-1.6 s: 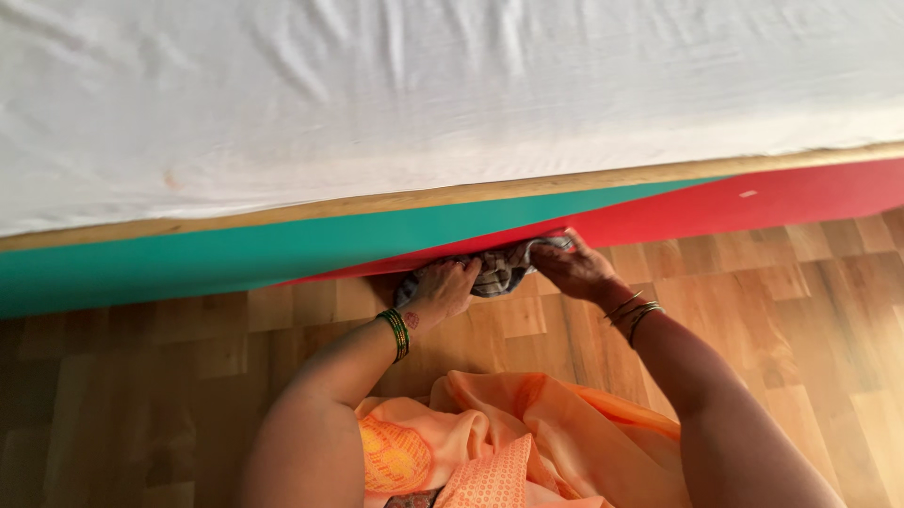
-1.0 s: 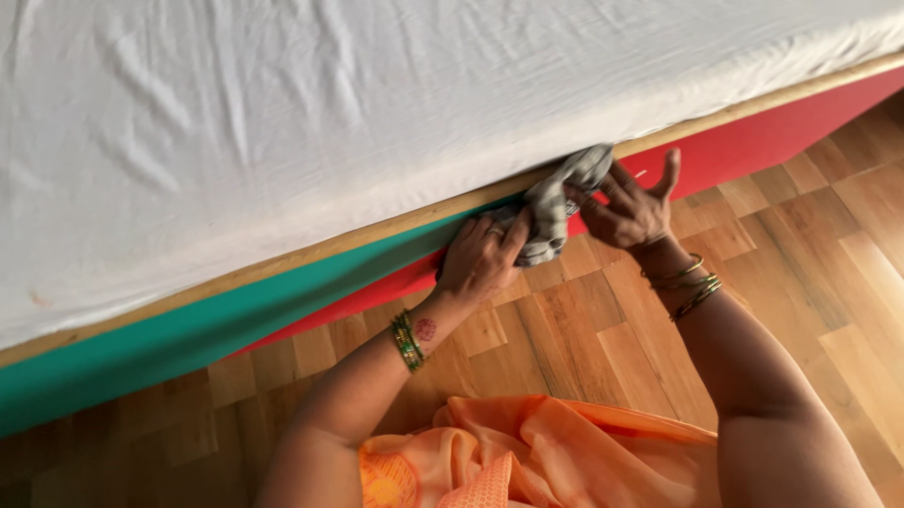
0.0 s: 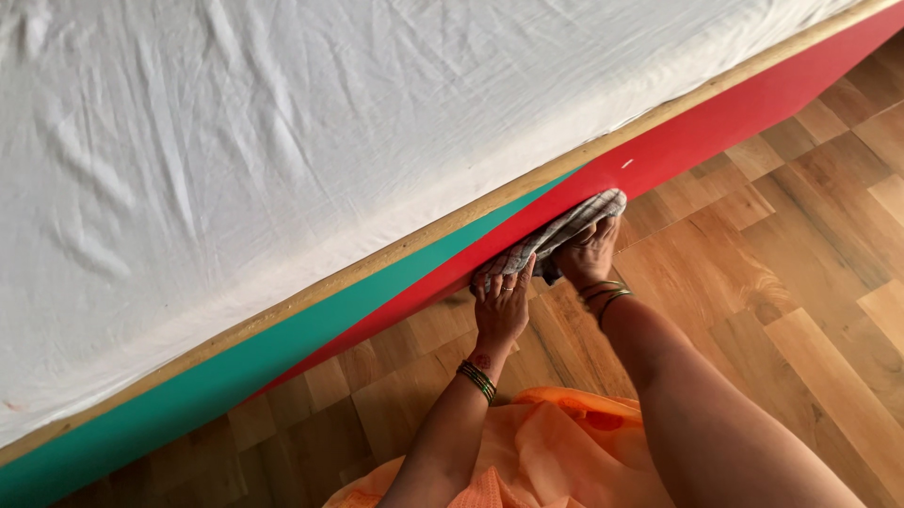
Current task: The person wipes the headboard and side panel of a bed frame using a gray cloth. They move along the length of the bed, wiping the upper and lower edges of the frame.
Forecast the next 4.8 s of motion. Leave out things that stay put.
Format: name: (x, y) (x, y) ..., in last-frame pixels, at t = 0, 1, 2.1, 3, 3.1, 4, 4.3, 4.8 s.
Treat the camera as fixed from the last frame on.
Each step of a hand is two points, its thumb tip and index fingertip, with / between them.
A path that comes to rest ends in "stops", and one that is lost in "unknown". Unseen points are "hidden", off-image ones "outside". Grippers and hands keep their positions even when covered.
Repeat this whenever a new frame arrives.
gray checkered cloth: (551, 237) (454, 281) (483, 281) (477, 319) (470, 317) (461, 256) (477, 297) (525, 313)
left hand: (516, 288)/(528, 255) (455, 307)/(452, 284) (530, 277)/(504, 285) (494, 299)/(488, 287) (489, 303)/(484, 291) (512, 271)/(457, 254) (528, 342)/(486, 289) (535, 351)/(554, 294)
right hand: (553, 236)/(582, 202) (461, 276)/(487, 267) (494, 305)/(517, 270) (482, 317)/(481, 307) (484, 316)/(481, 311) (446, 285)/(466, 243) (478, 311)/(499, 274) (517, 354)/(537, 290)

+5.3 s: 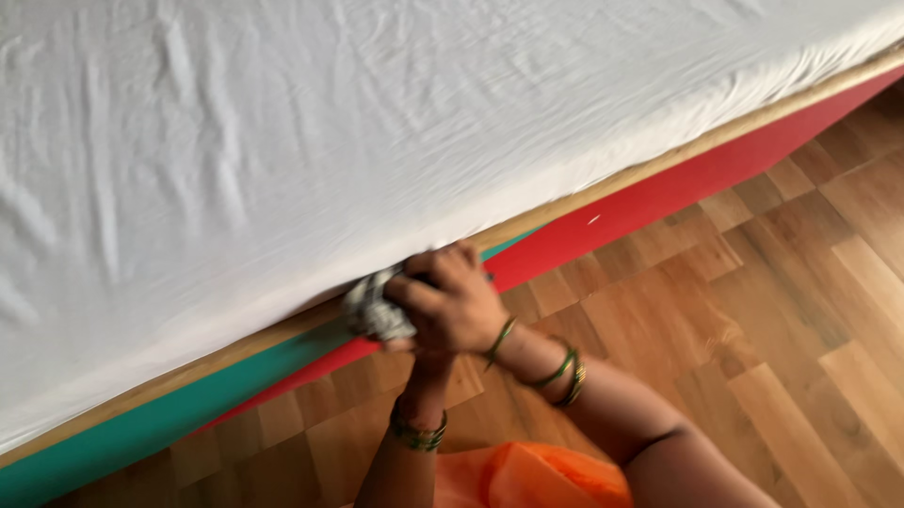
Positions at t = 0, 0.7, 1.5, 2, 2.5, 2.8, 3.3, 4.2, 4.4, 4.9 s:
gray checkered cloth: (373, 305) (350, 335) (335, 305) (352, 300) (387, 297) (403, 298) (402, 321) (379, 271) (382, 277) (409, 294)
left hand: (389, 341)/(423, 278) (401, 323)/(334, 337) (325, 333)/(303, 291) (277, 342)/(257, 309) (374, 318)/(364, 300) (399, 322)/(400, 306) (381, 326)/(382, 307) (347, 275)/(309, 266) (380, 289)/(340, 281) (405, 297)/(404, 287)
right hand: (385, 349)/(390, 285) (403, 334)/(370, 306) (381, 288)/(375, 268) (437, 271)/(443, 251) (410, 297)/(416, 266) (407, 299)/(417, 279) (424, 316)/(413, 299) (452, 225)/(486, 199) (426, 268)/(447, 239) (434, 288)/(437, 271)

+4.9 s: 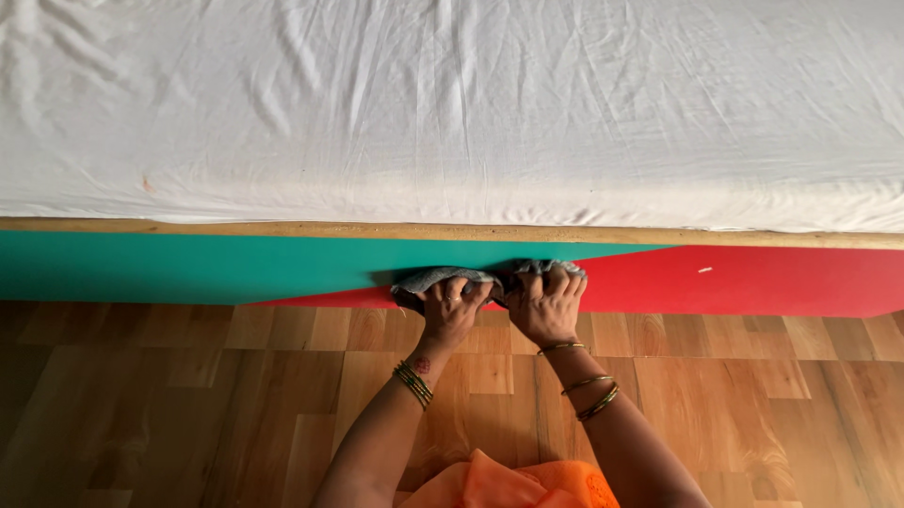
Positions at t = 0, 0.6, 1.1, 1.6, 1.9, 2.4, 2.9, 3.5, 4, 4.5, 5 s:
gray checkered cloth: (492, 284) (478, 282) (494, 245) (475, 218) (481, 221) (496, 253) (486, 291) (462, 243) (476, 217) (474, 257) (461, 281)
left hand: (484, 287)/(491, 275) (437, 298)/(459, 277) (447, 256)/(465, 231) (446, 232)/(438, 199) (455, 232)/(443, 209) (481, 268)/(462, 250) (442, 302)/(463, 277) (427, 257)/(429, 225) (465, 233)/(456, 207) (459, 268)/(461, 253) (419, 302)/(446, 275)
right hand: (518, 285)/(527, 270) (521, 288)/(519, 272) (551, 254)/(575, 231) (526, 227)/(557, 188) (515, 221)/(547, 184) (506, 256)/(526, 229) (519, 317)/(518, 290) (498, 259)/(507, 217) (479, 228)/(501, 183) (480, 275)/(476, 243) (491, 301)/(486, 282)

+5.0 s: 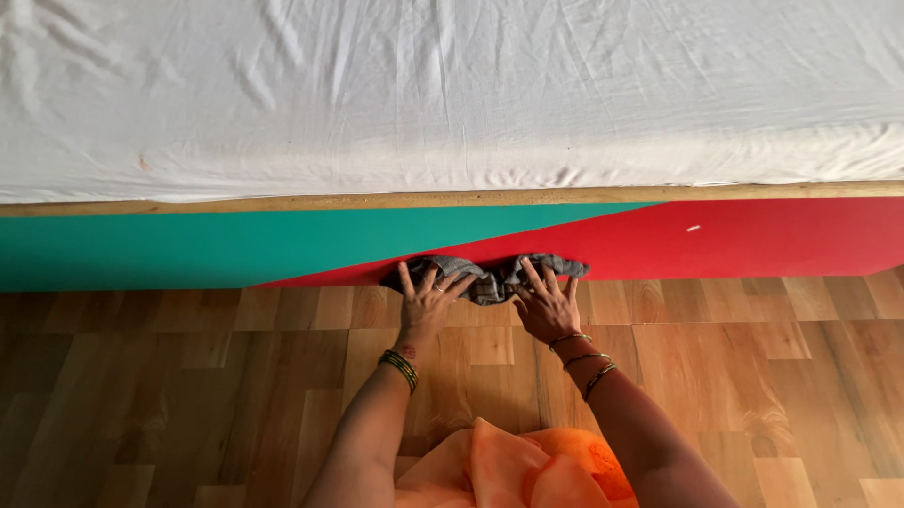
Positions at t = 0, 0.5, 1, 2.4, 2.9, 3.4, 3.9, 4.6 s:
gray checkered cloth: (487, 281) (482, 229) (478, 228) (483, 256) (542, 232) (535, 250) (518, 270) (443, 266)
left hand: (445, 298)/(473, 274) (447, 251)/(454, 212) (455, 241)/(452, 212) (448, 274)/(464, 243) (510, 254)/(526, 217) (520, 274)/(526, 244) (504, 291)/(510, 274) (424, 282)/(416, 259)
right hand: (516, 303)/(512, 284) (505, 256)/(515, 211) (495, 235)/(501, 199) (514, 281)/(507, 262) (565, 252)/(573, 213) (543, 265)/(547, 225) (532, 289)/(534, 263) (473, 296)/(453, 271)

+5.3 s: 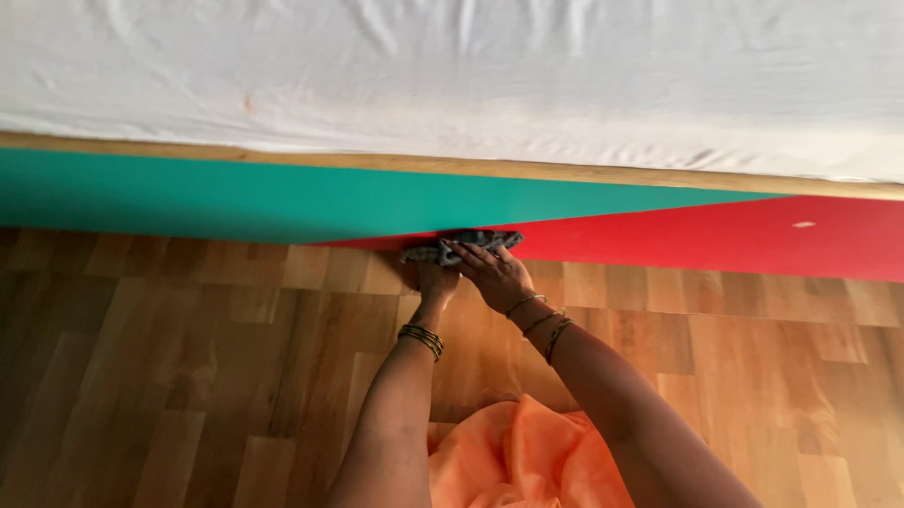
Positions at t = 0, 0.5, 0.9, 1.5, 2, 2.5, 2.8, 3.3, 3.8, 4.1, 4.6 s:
gray checkered cloth: (460, 246) (563, 272) (659, 299) (764, 318) (874, 314) (857, 312) (743, 305) (661, 285) (576, 258) (584, 259) (700, 247)
left hand: (455, 249)/(447, 238) (560, 292)/(537, 261) (626, 344)/(630, 294) (727, 339)/(741, 303) (840, 332)/(848, 304) (809, 316)/(865, 304) (723, 312)/(762, 301) (648, 294)/(685, 282) (551, 282)/(594, 265) (536, 290)/(570, 261) (643, 274)/(661, 228)
right hand: (477, 273)/(455, 258) (579, 308)/(569, 286) (666, 323)/(687, 284) (753, 338)/(782, 316) (857, 317)/(903, 303) (801, 302)/(868, 297) (684, 303)/(713, 287) (605, 290)/(607, 274) (559, 277)/(550, 268) (617, 257)/(611, 247) (756, 250)/(833, 241)

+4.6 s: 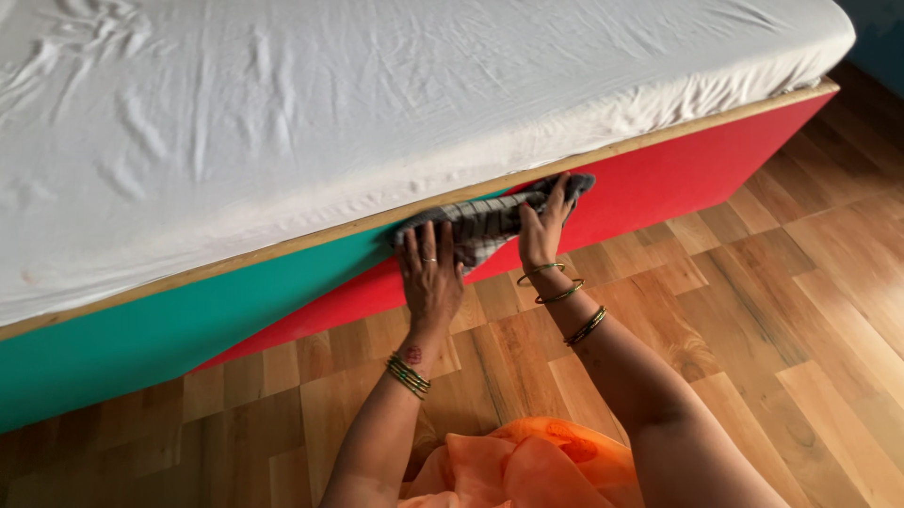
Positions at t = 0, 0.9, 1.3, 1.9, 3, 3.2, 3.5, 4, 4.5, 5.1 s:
gray checkered cloth: (486, 223) (478, 232) (461, 263) (423, 232) (403, 262) (411, 274) (411, 273) (383, 229) (384, 256) (411, 278)
left hand: (460, 264)/(445, 225) (456, 292)/(442, 257) (449, 324)/(435, 274) (454, 267)/(432, 254) (410, 286)/(392, 271) (423, 300)/(410, 277) (418, 299)/(396, 282) (389, 266)/(364, 243) (387, 279)/(373, 272) (419, 296)/(402, 285)
right hand: (526, 205)/(566, 174) (509, 200)/(549, 177) (501, 228)/(526, 223) (423, 237)/(460, 201) (423, 266)/(426, 256) (429, 273)/(431, 264) (425, 287)/(426, 265) (398, 253)/(405, 221) (399, 256)/(408, 251) (426, 282)/(430, 271)

